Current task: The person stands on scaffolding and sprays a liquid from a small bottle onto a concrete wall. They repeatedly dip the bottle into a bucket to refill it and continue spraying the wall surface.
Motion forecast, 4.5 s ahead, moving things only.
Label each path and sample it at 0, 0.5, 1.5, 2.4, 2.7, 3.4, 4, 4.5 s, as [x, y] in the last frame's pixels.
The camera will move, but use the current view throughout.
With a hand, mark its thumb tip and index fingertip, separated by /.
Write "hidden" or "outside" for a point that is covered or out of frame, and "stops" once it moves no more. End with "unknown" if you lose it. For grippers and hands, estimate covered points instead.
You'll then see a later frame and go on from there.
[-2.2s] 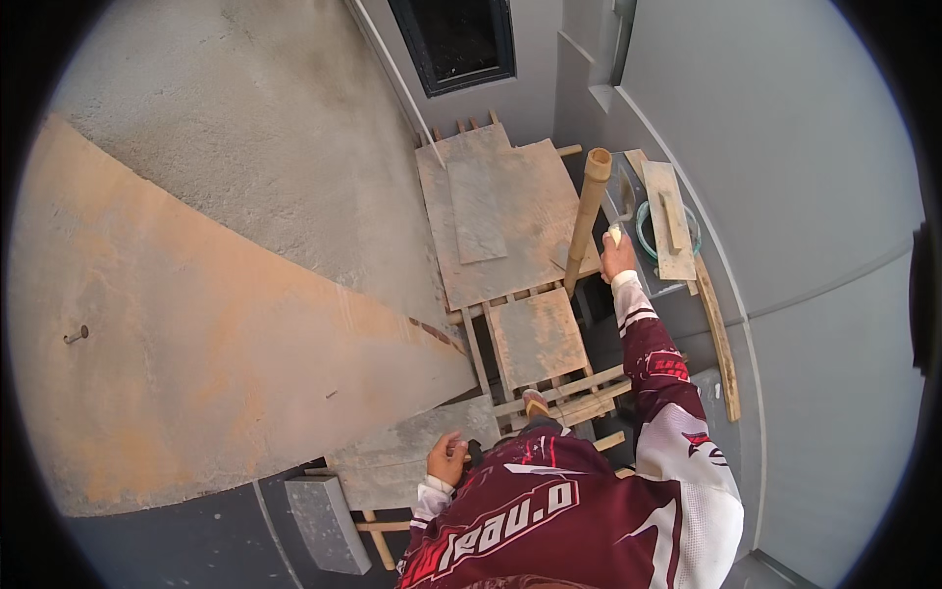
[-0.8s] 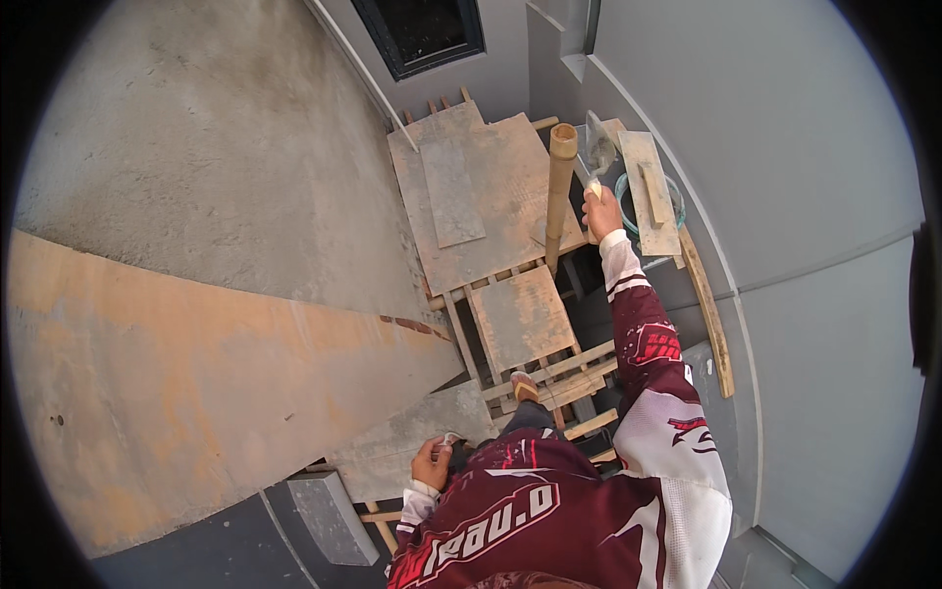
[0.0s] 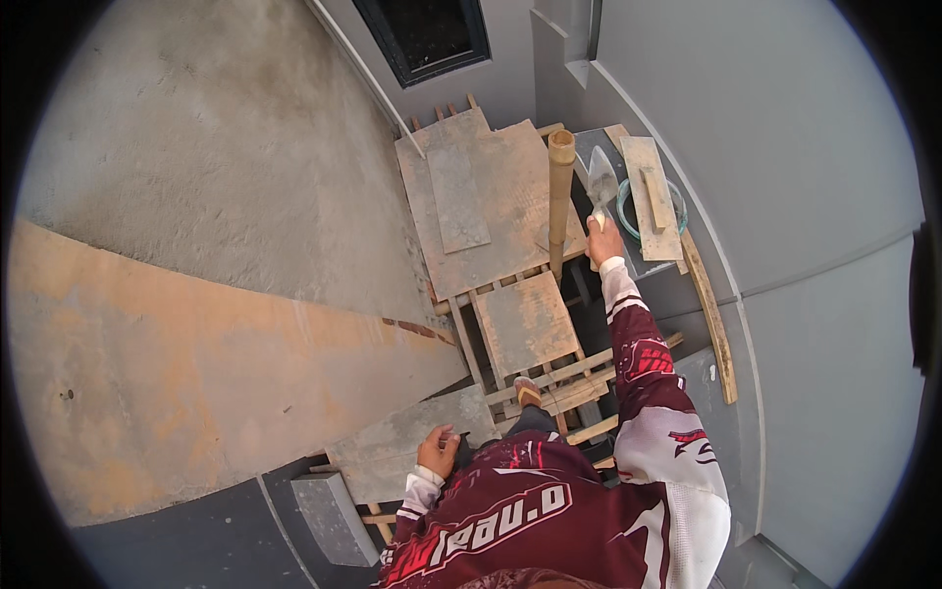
metal trowel with wooden handle: [601, 187] [547, 182] [614, 362] [617, 334] [617, 324] [666, 260] [640, 190] [645, 247]
long wooden plastering float: [651, 197] [651, 197] [651, 197] [651, 197] [651, 197] [651, 197] [648, 196] [640, 225]
left hand: [455, 438]/[450, 428] [448, 449]/[443, 439] [475, 402]/[472, 391] [513, 283]/[512, 286] [498, 161]/[540, 183] [548, 257]/[558, 263] [435, 313]/[448, 316] [515, 289]/[516, 290]
right hand: [591, 219]/[597, 227] [567, 224]/[571, 217] [608, 390]/[611, 396] [591, 404]/[600, 415] [597, 348]/[610, 359] [639, 287]/[655, 294] [642, 226]/[650, 221] [650, 284]/[658, 273]

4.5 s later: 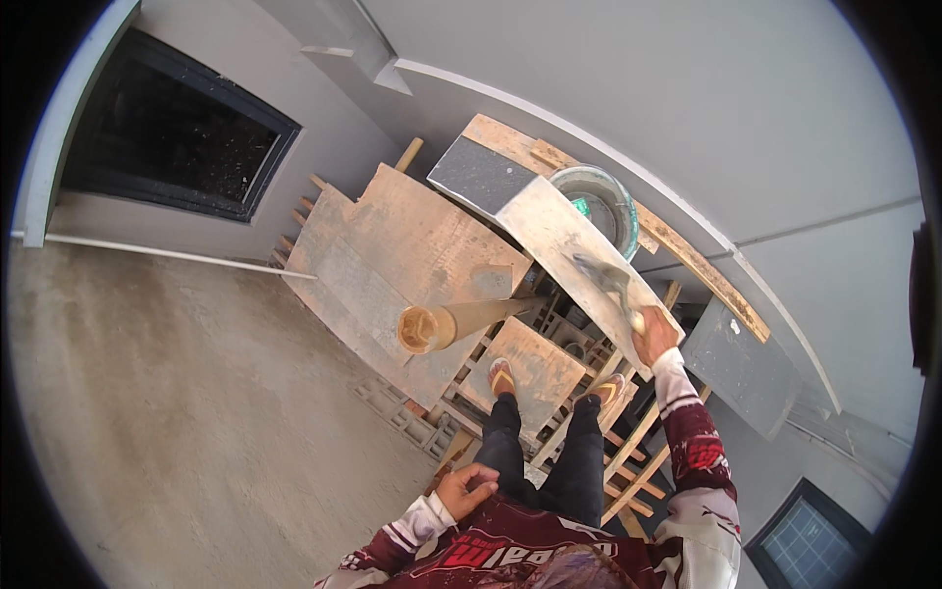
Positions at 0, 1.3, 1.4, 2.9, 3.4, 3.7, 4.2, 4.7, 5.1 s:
metal trowel with wooden handle: [609, 286] [473, 374] [479, 373] [574, 310] [548, 259] [546, 256] [560, 236] [565, 247] [557, 255]
long wooden plastering float: [592, 274] [446, 381] [441, 380] [396, 330] stops
left hand: [494, 486]/[496, 478] [477, 381]/[475, 391] [472, 379]/[470, 388] [568, 373]/[581, 377] [554, 315]/[547, 315] [541, 302]/[534, 287] [559, 260]/[554, 255] [564, 257]/[563, 256] [553, 275]/[553, 256]
right hand: [637, 333]/[641, 312] [509, 408]/[511, 387] [516, 408]/[518, 387] [582, 363]/[587, 365] [582, 235]/[584, 212] [579, 235]/[572, 218] [593, 234]/[587, 223] [587, 237]/[588, 235] [596, 221]/[591, 212]

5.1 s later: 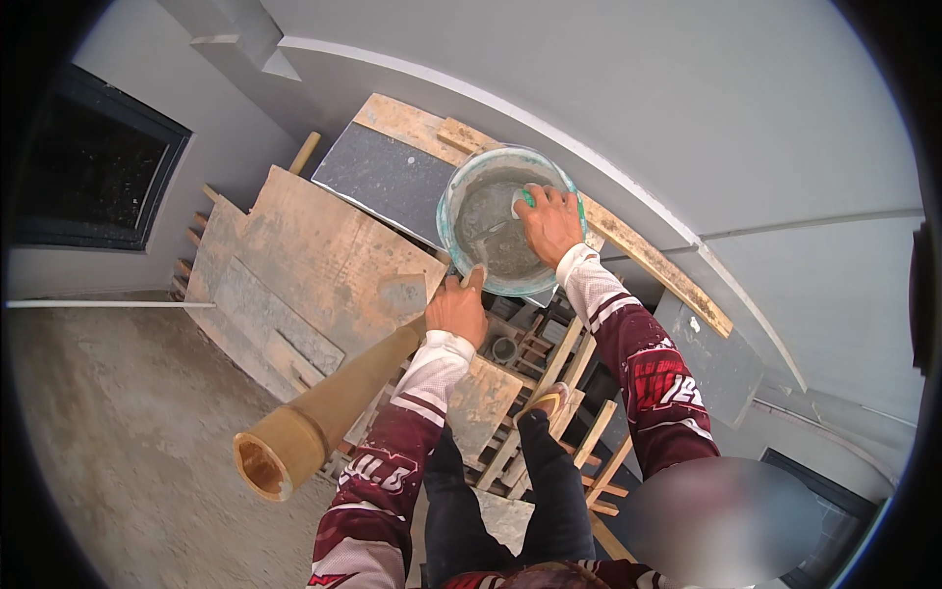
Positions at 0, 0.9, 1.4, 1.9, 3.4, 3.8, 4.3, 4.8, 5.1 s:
metal trowel with wooden handle: [478, 271] [488, 262] [462, 266] [395, 212] [402, 163] stops
cement-stained teal bucket: [511, 221] [511, 221] [511, 221] [511, 221] [511, 221] [516, 233] [535, 241] [633, 305] [716, 466]
small cut plastic bottle with green label: [525, 203] [526, 206] [520, 217] [541, 228] [599, 385] [607, 399] [637, 416] [663, 412] [619, 412]
left hand: [474, 298]/[473, 271] [475, 314]/[484, 296] [457, 316]/[453, 296] [407, 262]/[411, 265] [461, 190]/[442, 189] [456, 244]/[449, 233] [474, 204]/[462, 202] [601, 264]/[563, 268] [676, 382]/[640, 399]
right hand: [529, 219]/[522, 207] [528, 230]/[526, 222] [531, 235]/[527, 226] [549, 251]/[553, 251] [601, 412]/[608, 411] [608, 425]/[614, 423] [630, 441]/[638, 439] [645, 439]/[657, 435] [603, 430]/[612, 410]

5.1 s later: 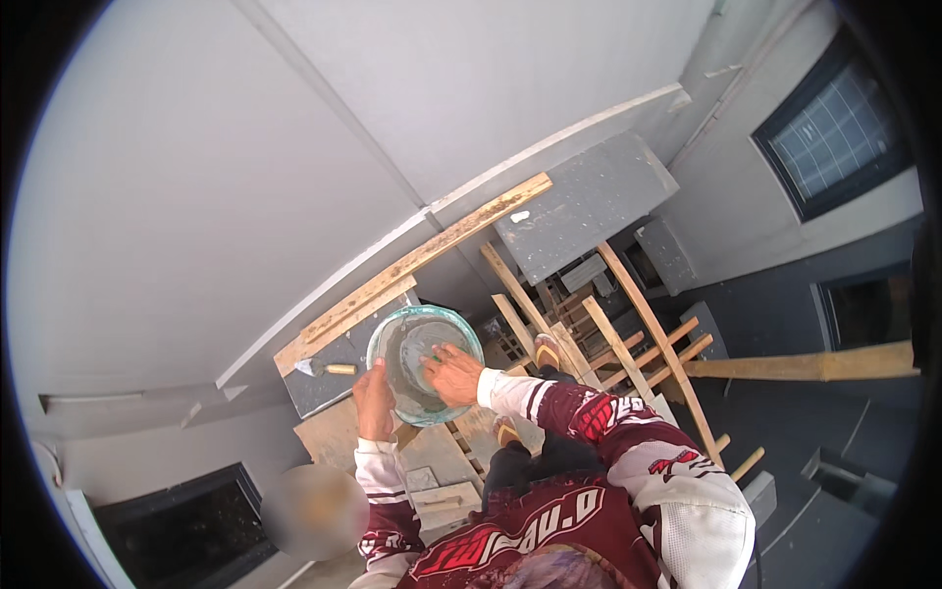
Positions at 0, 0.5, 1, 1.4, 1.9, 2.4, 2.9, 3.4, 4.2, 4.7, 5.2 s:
cement-stained teal bucket: [425, 365] [525, 457] [557, 478] [648, 462] [748, 463] [767, 482] [750, 491] [757, 475] [765, 511] [769, 509] [782, 492]
small cut plastic bottle with green label: [431, 373] [516, 388] [518, 412] [575, 397] [683, 401] [735, 456] [729, 456] [744, 466] [735, 531] [726, 564] hidden
left hand: [380, 357]/[385, 377] [483, 432]/[480, 440] [541, 456]/[532, 459] [643, 446]/[627, 449] [750, 453]/[740, 453] [777, 479]/[772, 474] [776, 481]/[770, 474] [787, 471]/[783, 467] [774, 512]/[776, 502] [769, 513]/[773, 506] [779, 500]/[780, 493]
right hand: [441, 386]/[434, 374] [481, 402]/[474, 384] [511, 412]/[518, 403] [573, 397]/[578, 388] [668, 414]/[690, 399] [732, 452]/[732, 461] [726, 450]/[732, 462] [743, 460]/[749, 469] [743, 519]/[730, 538] [741, 552]/[721, 563] unknown

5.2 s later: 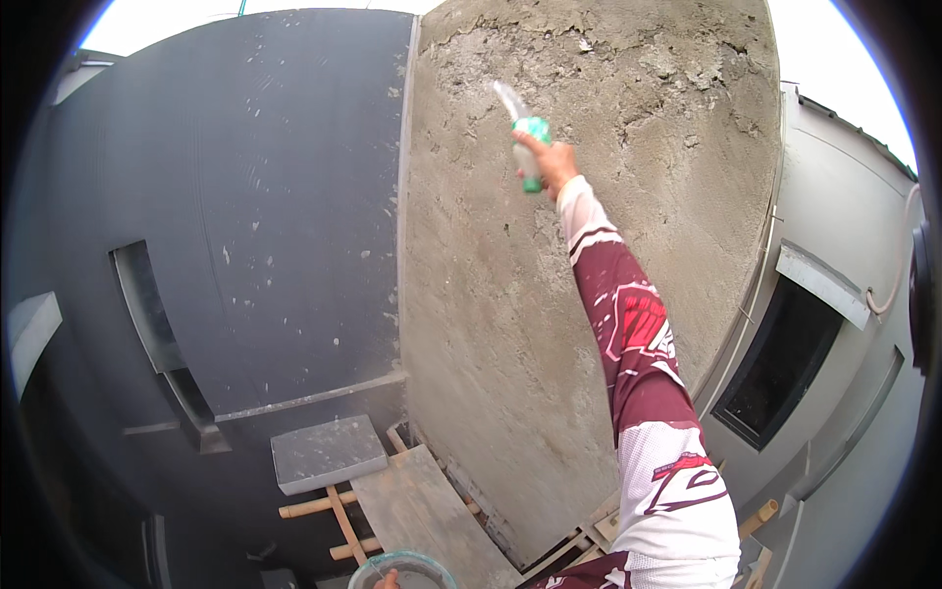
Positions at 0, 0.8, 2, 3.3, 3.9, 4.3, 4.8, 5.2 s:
cement-stained teal bucket: [402, 577] [440, 568] [441, 571] [478, 537] [452, 570] [424, 587] [450, 570] [479, 553]
small cut plastic bottle with green label: [530, 152] [441, 565] [466, 355] [458, 557] [465, 464] [485, 193] [444, 574] [468, 570]
left hand: [394, 562]/[397, 572] [430, 541]/[430, 552] [449, 537]/[449, 545] [476, 508]/[478, 516] [445, 537]/[450, 545] [422, 553]/[425, 559] [445, 538]/[448, 547] [479, 526]/[479, 538]
right hand: [515, 147]/[522, 161] [455, 574]/[437, 557] [469, 349]/[469, 348] [459, 554]/[452, 551] [458, 456]/[456, 450] [474, 189]/[481, 198] [454, 574]/[439, 563] [469, 572]/[453, 561]

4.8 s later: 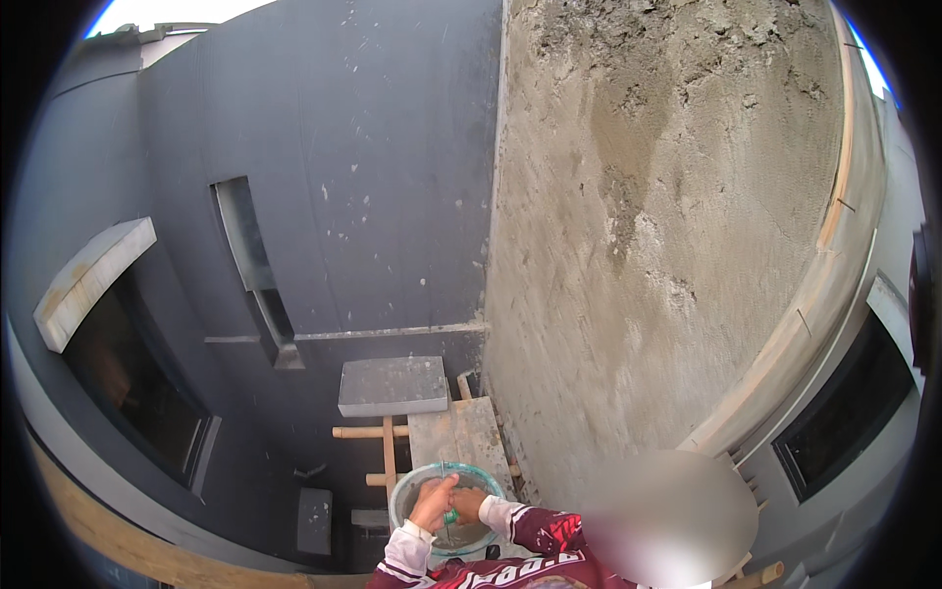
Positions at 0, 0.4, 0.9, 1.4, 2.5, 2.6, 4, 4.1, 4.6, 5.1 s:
cement-stained teal bucket: [447, 508] [481, 502] [446, 515] [418, 508] [459, 505] [456, 505] [466, 481] [462, 488] [425, 508] [424, 500]
small cut plastic bottle with green label: [450, 515] [477, 522] [507, 371] [497, 280] [490, 469] [491, 460] hidden hidden [528, 194] [461, 435]
left hand: [456, 476]/[456, 486] [491, 475]/[488, 487] [454, 482]/[455, 493] [431, 478]/[430, 485] [457, 475]/[457, 485] [455, 477]/[455, 485] [479, 458]/[478, 467] [473, 463]/[472, 473] [436, 480]/[436, 490] [436, 471]/[436, 481]
right hand: [459, 518]/[451, 504] [477, 524]/[468, 509] [501, 360]/[506, 359] [490, 293]/[496, 289] [485, 480]/[490, 469] [486, 463]/[491, 455] [462, 516]/[452, 495] [460, 513]/[454, 489] [511, 198]/[518, 205] [463, 445]/[462, 427]

